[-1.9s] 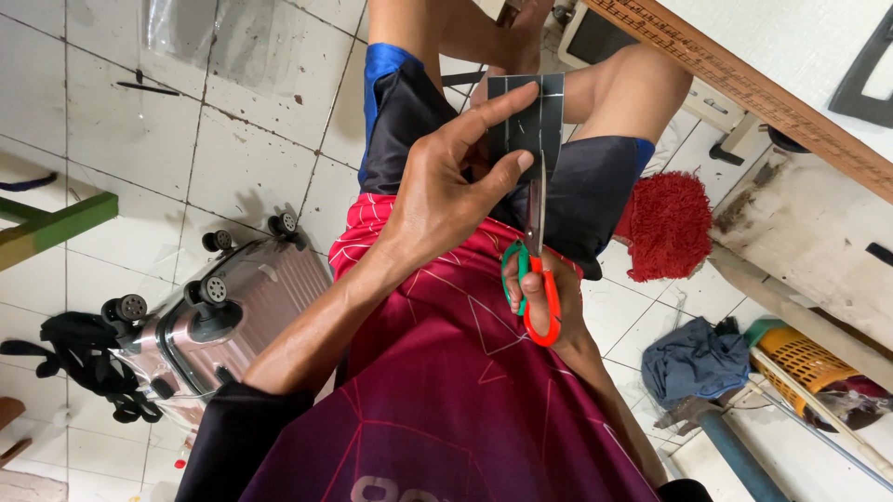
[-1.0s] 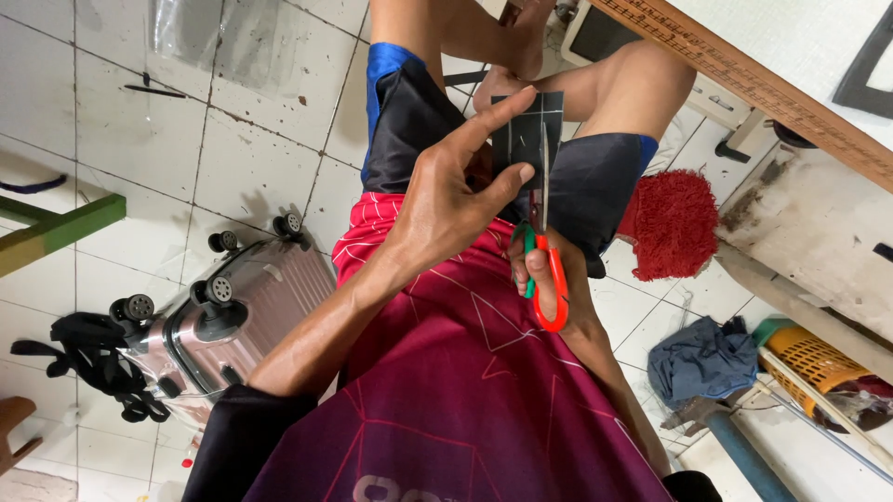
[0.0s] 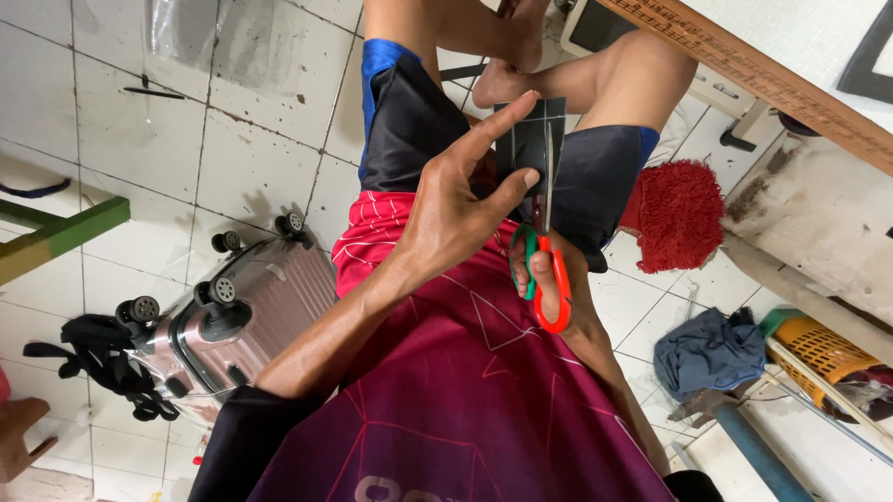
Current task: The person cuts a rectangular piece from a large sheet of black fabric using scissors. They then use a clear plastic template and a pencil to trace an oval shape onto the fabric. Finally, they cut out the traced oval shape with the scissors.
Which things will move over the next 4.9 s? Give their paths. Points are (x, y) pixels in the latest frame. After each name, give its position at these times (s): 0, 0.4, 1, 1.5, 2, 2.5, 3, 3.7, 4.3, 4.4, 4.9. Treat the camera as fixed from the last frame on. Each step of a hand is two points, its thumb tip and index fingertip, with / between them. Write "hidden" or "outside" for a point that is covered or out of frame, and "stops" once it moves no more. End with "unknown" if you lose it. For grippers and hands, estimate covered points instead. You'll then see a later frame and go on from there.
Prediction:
scissors with red and green handles: (543, 237) (543, 236) (542, 236) (556, 258) (581, 262) (587, 256) (583, 252) (580, 250) (614, 264) (606, 269) (540, 259)
small marked black fabric rectangle: (530, 141) (533, 141) (533, 142) (524, 174) (509, 209) (505, 207) (509, 197) (504, 203) (518, 166) (520, 169) (532, 163)
left hand: (531, 178)/(528, 99) (532, 178)/(530, 100) (531, 170)/(523, 111) (513, 179)/(526, 132) (501, 213)/(532, 173) (501, 209)/(536, 171) (509, 193)/(541, 164) (510, 198)/(542, 166) (490, 152)/(531, 119) (491, 155)/(526, 113) (506, 157)/(530, 112)
right hand: (537, 255)/(515, 262) (536, 255)/(522, 268) (529, 249)/(526, 270) (564, 282)/(530, 283) (587, 286)/(571, 289) (581, 281)/(592, 284) (574, 271)/(581, 282) (570, 271)/(579, 281) (597, 287)/(600, 280) (590, 294)/(586, 286) (529, 278)/(524, 284)

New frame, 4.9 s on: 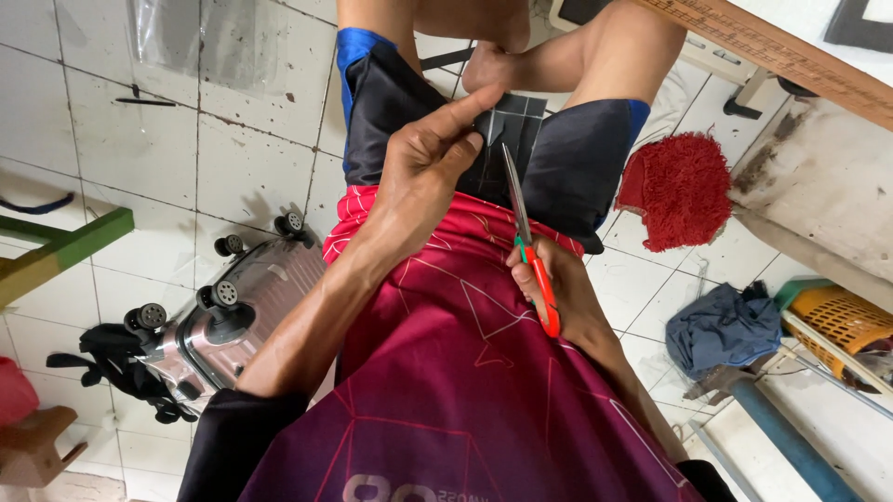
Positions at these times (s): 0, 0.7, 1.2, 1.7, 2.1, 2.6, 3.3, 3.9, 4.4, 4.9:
scissors with red and green handles: (526, 243) (522, 235) (520, 231) (521, 229) (522, 226) (528, 226) (544, 247) (587, 250) (591, 238) (595, 239)
small marked black fabric rectangle: (505, 142) (497, 131) (505, 135) (507, 134) (511, 136) (515, 135) (507, 127) (503, 186) stops
left hand: (477, 137)/(498, 88) (484, 149)/(483, 91) (495, 159)/(491, 102) (497, 159)/(495, 98) (496, 164)/(492, 106) (503, 163)/(496, 99) (497, 164)/(494, 106) (491, 197)/(521, 142) (483, 199)/(519, 145) (485, 192)/(523, 150)
right hand: (515, 263)/(512, 269) (513, 259)/(506, 264) (512, 250)/(506, 267) (507, 247)/(512, 268) (509, 243)/(504, 254) (511, 246)/(515, 262) (532, 277)/(524, 260) (591, 273)/(576, 278) (595, 266)/(594, 271) (588, 256)/(590, 269)

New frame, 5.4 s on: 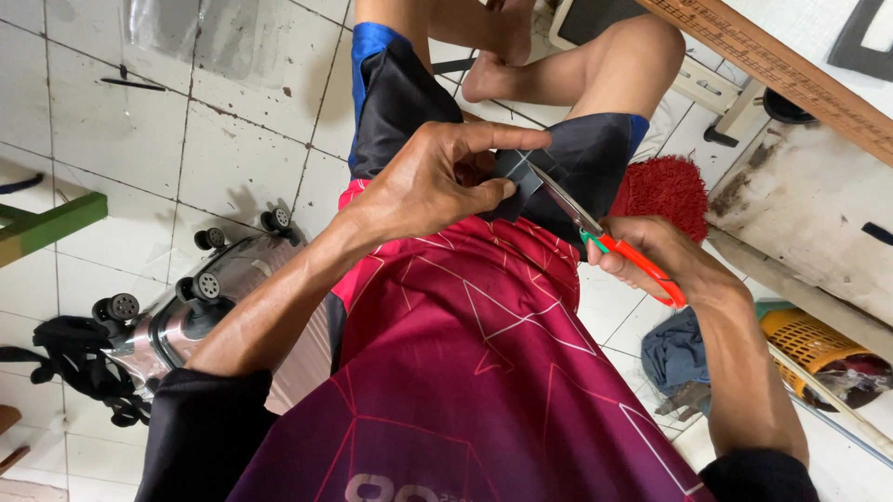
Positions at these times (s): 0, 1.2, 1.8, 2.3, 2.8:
scissors with red and green handles: (603, 237) (734, 198) (602, 276) (606, 256) (594, 260)
small marked black fabric rectangle: (522, 181) (545, 144) (870, 40) outside outside
left hand: (512, 185)/(552, 143) (508, 136)/(525, 75) (829, 39)/outside outside outside
right hand: (596, 256)/(599, 269) (636, 194)/(670, 193) (592, 253)/(587, 281) (590, 248)/(585, 262) (578, 252)/(576, 270)

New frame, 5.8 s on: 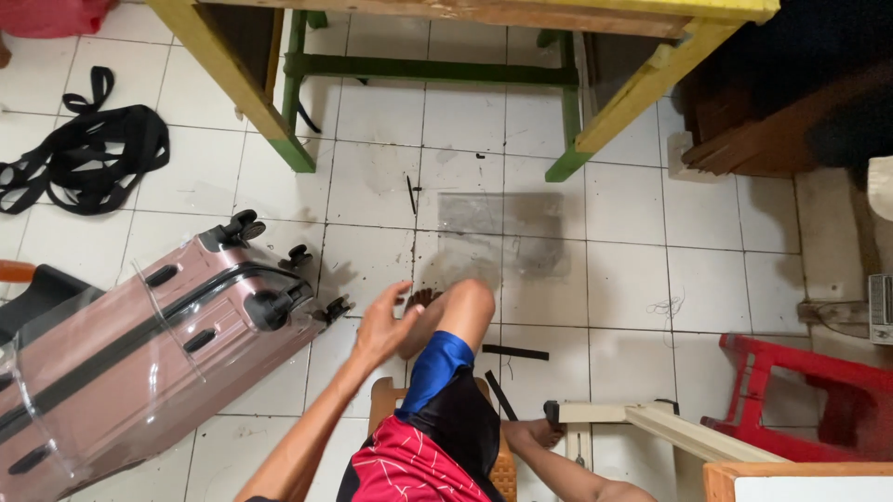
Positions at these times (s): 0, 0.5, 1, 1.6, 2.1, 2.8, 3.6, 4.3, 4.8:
brown stool: (433, 432) (433, 432) (433, 432) (438, 434) (449, 447) (477, 424) (446, 452) stops
left hand: (422, 314)/(411, 285) (459, 355)/(432, 311) (456, 335)/(426, 296) (482, 334)/(458, 287) (504, 340)/(482, 293) unknown

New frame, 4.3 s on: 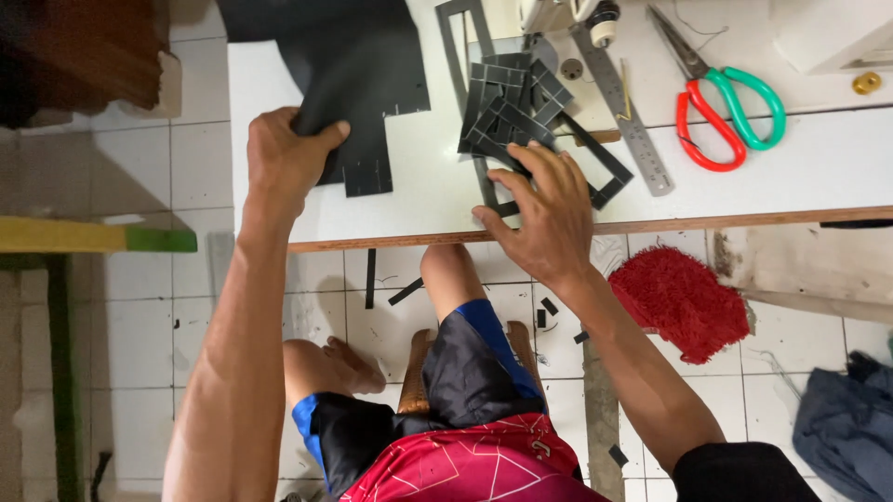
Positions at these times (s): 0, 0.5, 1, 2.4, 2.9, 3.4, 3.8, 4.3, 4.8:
large black fabric sheet: (349, 77) hidden hidden (360, 94) stops
bunch of black fabric frames: (519, 114) (519, 114) (519, 114) (574, 120) (544, 137) (520, 150) (693, 86) (511, 145) (515, 147)
clear plastic oval template: (765, 181) (765, 181) (765, 181) (765, 181) (765, 181) (765, 181) (765, 181) (765, 181) (784, 177)
right hand: (472, 208)/(493, 175) (473, 216)/(492, 183) (476, 214)/(494, 181) (633, 97)/(634, 80) unknown

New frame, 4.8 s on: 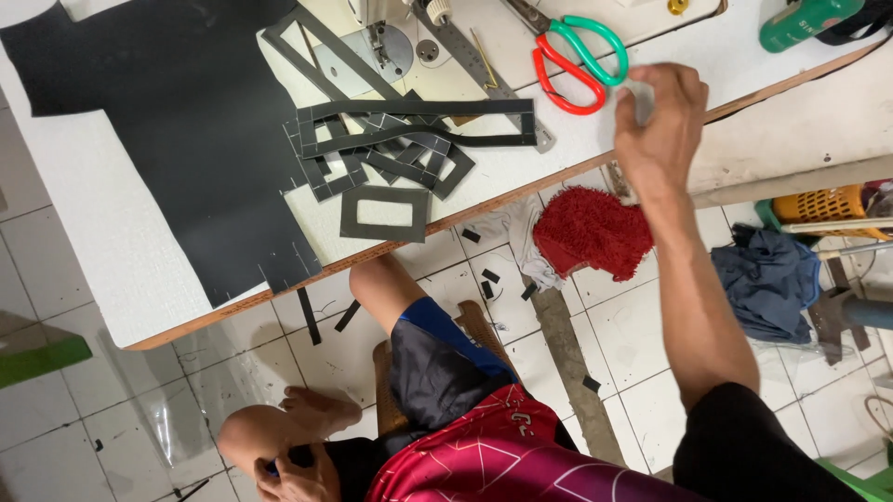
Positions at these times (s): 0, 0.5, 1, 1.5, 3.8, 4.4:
large black fabric sheet: (188, 119) (188, 119) (188, 119) (166, 127) (140, 216) (116, 209)
clear plastic oval template: (635, 103) (620, 118) (636, 133) (650, 146) (237, 232) (209, 204)
left hand: (313, 443)/(292, 449) (280, 389)/(266, 386) (296, 293)/(245, 266) (184, 215)/(120, 201) (131, 96)/(100, 102) (226, 236)/(207, 205)
right hand: (619, 98)/(620, 84) (598, 116)/(592, 83) unknown

